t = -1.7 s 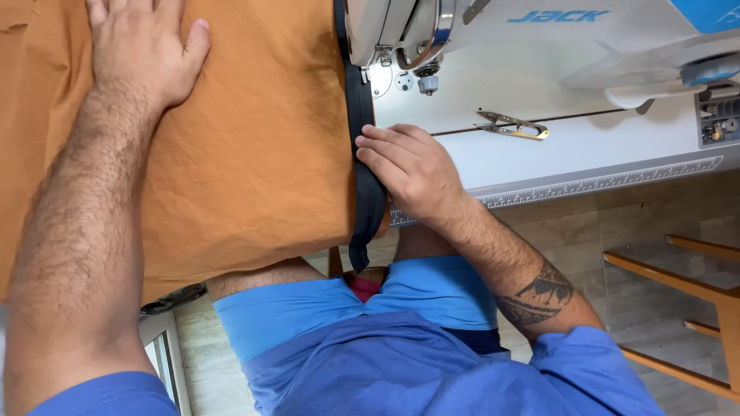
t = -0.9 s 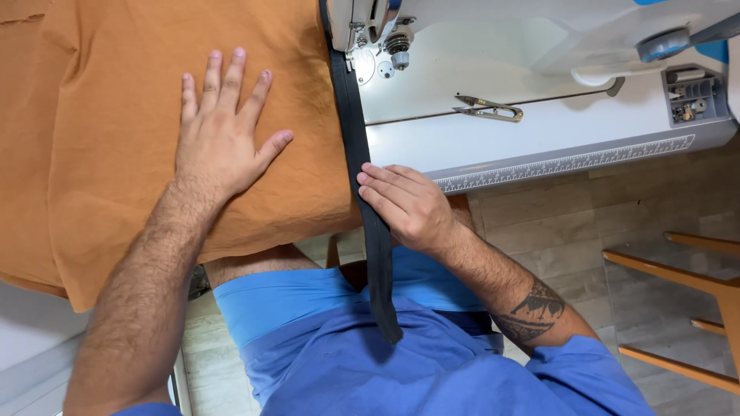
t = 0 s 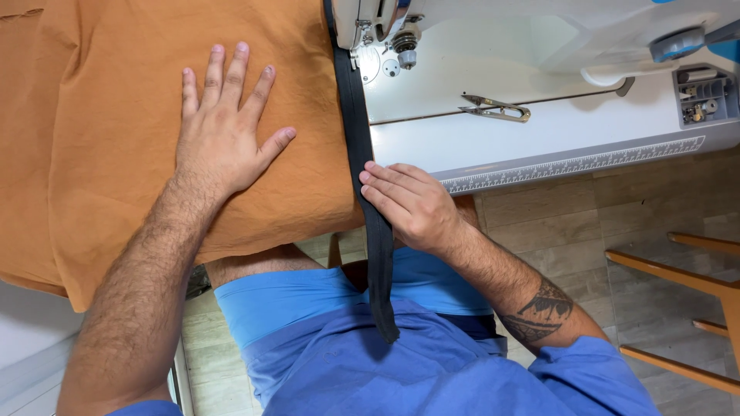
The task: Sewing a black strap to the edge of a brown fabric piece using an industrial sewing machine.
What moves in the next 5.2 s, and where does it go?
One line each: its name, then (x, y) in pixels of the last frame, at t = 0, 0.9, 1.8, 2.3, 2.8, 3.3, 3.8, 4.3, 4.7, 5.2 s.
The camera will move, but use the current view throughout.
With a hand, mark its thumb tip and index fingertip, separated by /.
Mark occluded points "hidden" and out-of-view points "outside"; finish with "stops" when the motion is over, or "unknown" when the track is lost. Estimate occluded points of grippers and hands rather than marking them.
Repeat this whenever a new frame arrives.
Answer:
brown fabric piece: (162, 133) (150, 91) (161, 116) (164, 112) (158, 84) (165, 55) (181, 49) (166, 55) (159, 63) (163, 53)
black strap: (360, 144) (353, 127) (356, 126) (355, 121) (345, 87) (345, 72) (346, 74) (346, 79) (351, 85) (351, 85)
left hand: (294, 128)/(268, 67) (281, 57)/outside (341, 160)/(332, 96) (338, 148)/(328, 84) (329, 94)/(317, 31) (323, 60)/outside (333, 89)/(326, 22) (353, 108)/(334, 20) (362, 120)/(337, 23) (359, 111)/(334, 13)
right hand: (376, 195)/(362, 187) (364, 130)/(352, 125) (381, 222)/(367, 214) (378, 210)/(366, 199) (365, 157)/(355, 147) (366, 129)/(359, 128) (358, 134)/(351, 134) (362, 155)/(358, 146) (578, 103)/(586, 84) (583, 100)/(608, 66)

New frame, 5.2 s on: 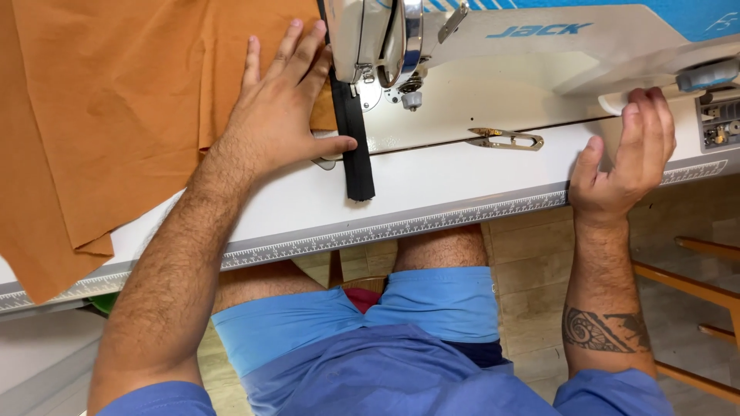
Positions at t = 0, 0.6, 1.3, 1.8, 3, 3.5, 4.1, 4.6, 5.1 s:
brown fabric piece: (145, 92) (137, 85) (136, 100) (57, 96) (20, 226) (20, 234) (8, 221) (46, 262) (59, 270)
black strap: (349, 116) (342, 90) (345, 98) (263, 96) (227, 172) (231, 181) (226, 174) (262, 308) (249, 308)
metal thread snips: (508, 140) (508, 140) (508, 140) (504, 140) (329, 306) (317, 280) (362, 301) (392, 308) (355, 284)
left hand: (358, 144)/(331, 39) (352, 108)/(320, 3) (358, 109)/(334, 13) (295, 166)/(265, 72) (293, 281)/(299, 281) (292, 274)/(300, 268) (253, 259)/(217, 209) (262, 232)/(254, 186) (269, 237)/(263, 240)
right hand: (600, 139)/(630, 104) (595, 131)/(606, 115) (607, 151)/(634, 120) (529, 158)/(534, 142) (340, 309)/(327, 297) (296, 282)/(301, 289) (342, 292)/(344, 296) (375, 301)/(373, 304) (353, 263)/(340, 284)

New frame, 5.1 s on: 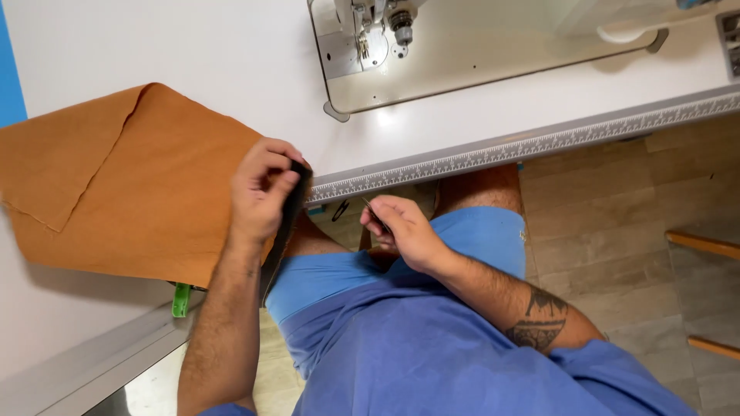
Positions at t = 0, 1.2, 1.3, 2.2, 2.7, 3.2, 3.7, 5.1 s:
brown fabric piece: (145, 185) (139, 184) (134, 183) (126, 204) (143, 209) (116, 240) (132, 256) (213, 398)
black strap: (284, 231) (283, 229) (279, 223) (314, 174) (319, 195) (292, 240) (342, 174) (735, 226)
metal thread snips: (375, 215) (338, 168) (397, 141) (496, 57) stops
left hand: (299, 170)/(294, 175) (293, 167)/(288, 176) (288, 161)/(284, 172) (287, 141)/(287, 144) (272, 220)/(243, 197) (272, 219)/(288, 213) (321, 174)/(323, 175) unknown
right hand: (373, 202)/(363, 222) (335, 145)/(330, 182) (393, 115)/(380, 161) (313, 205)/(313, 207) (313, 210)/(322, 219) (299, 268)/(313, 269) (321, 189)/(322, 174) (677, 257)/(645, 229)

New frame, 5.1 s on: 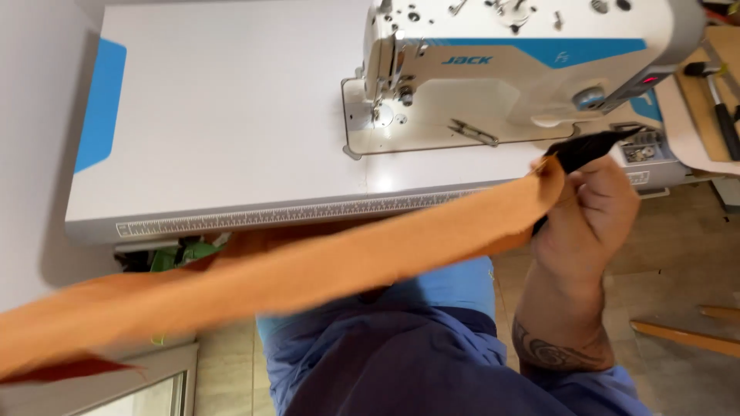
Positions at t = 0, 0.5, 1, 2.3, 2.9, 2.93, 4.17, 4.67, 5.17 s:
brown fabric piece: (272, 277) (220, 182) (312, 238) (317, 229) (318, 233) (318, 231) (314, 240) (314, 264) (258, 208)
black strap: (575, 153) (403, 264) (374, 234) (376, 215) (375, 214) (375, 212) (377, 228) (399, 235) (398, 238)
right hand: (553, 169)/(543, 166) (393, 133)/(394, 140) (362, 163)/(357, 161) (390, 118)/(398, 114) (441, 135)/(440, 142) (436, 130)/(435, 139) (353, 167)/(353, 163) (388, 183)/(385, 188) (398, 170)/(389, 167)

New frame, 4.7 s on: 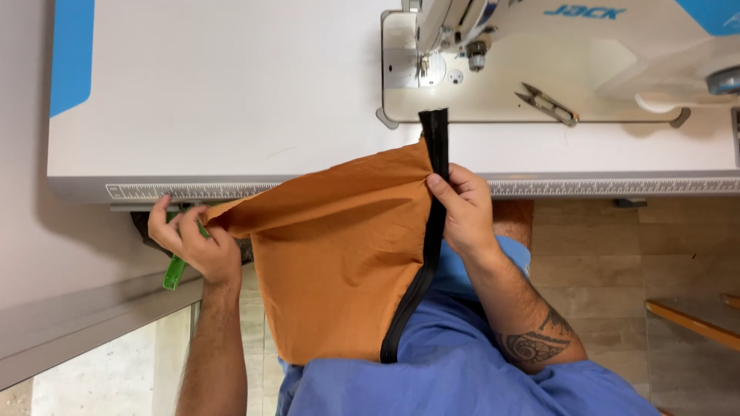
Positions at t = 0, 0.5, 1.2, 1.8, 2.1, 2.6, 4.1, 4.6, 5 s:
brown fabric piece: (330, 254) (263, 210) (281, 157) (287, 148) (292, 146) (292, 134) (283, 128) (264, 144) (298, 154)
black strap: (434, 237) (432, 238) (418, 211) (421, 206) (422, 203) (420, 184) (421, 173) (418, 185) (427, 183)
left hand: (199, 225)/(202, 207) (131, 15)/outside (405, 121)/(413, 97) (418, 130)/(432, 99) (416, 128)/(426, 96) (411, 118)/(420, 83) (410, 98)/(419, 64) (404, 100)/(403, 67) (198, 183)/(165, 169)
right hand: (428, 169)/(424, 176) (443, 154)/(431, 146) (455, 125)/(459, 108) (445, 123)/(442, 118) (447, 121)/(440, 106) (443, 114)/(436, 97) (448, 108)/(447, 88) (412, 218)/(412, 215) (424, 209)/(416, 209)

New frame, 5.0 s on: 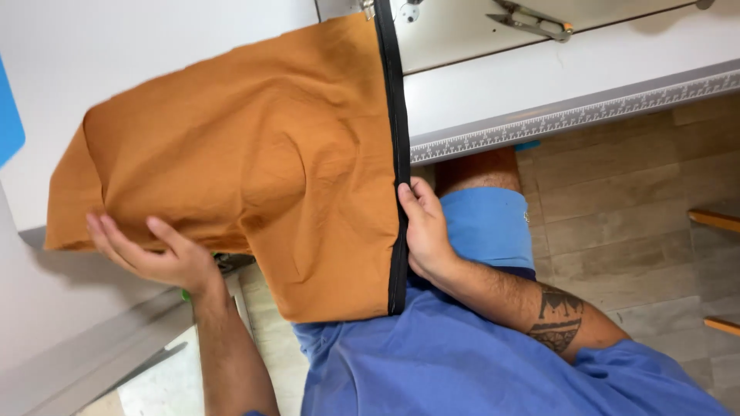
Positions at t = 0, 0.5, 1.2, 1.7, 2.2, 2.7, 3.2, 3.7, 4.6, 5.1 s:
brown fabric piece: (243, 162) (236, 158) (227, 149) (225, 146) (229, 142) (233, 122) (236, 120) (236, 124) (234, 117) (294, 134)
black strap: (401, 156) (395, 158) (400, 153) (402, 153) (401, 153) (403, 137) (402, 138) (404, 141) stops
left hand: (142, 221)/(102, 216) (109, 134)/(64, 116) (385, 100)/(370, 43) (391, 113)/(371, 45) (392, 111)/(368, 30) (393, 104)/(376, 27) (396, 105)/(377, 27) (396, 102)/(375, 25) (386, 99)/(358, 26) unknown
right hand: (403, 187)/(396, 188) (383, 198)/(372, 198) (613, 61)/(611, 58) unknown

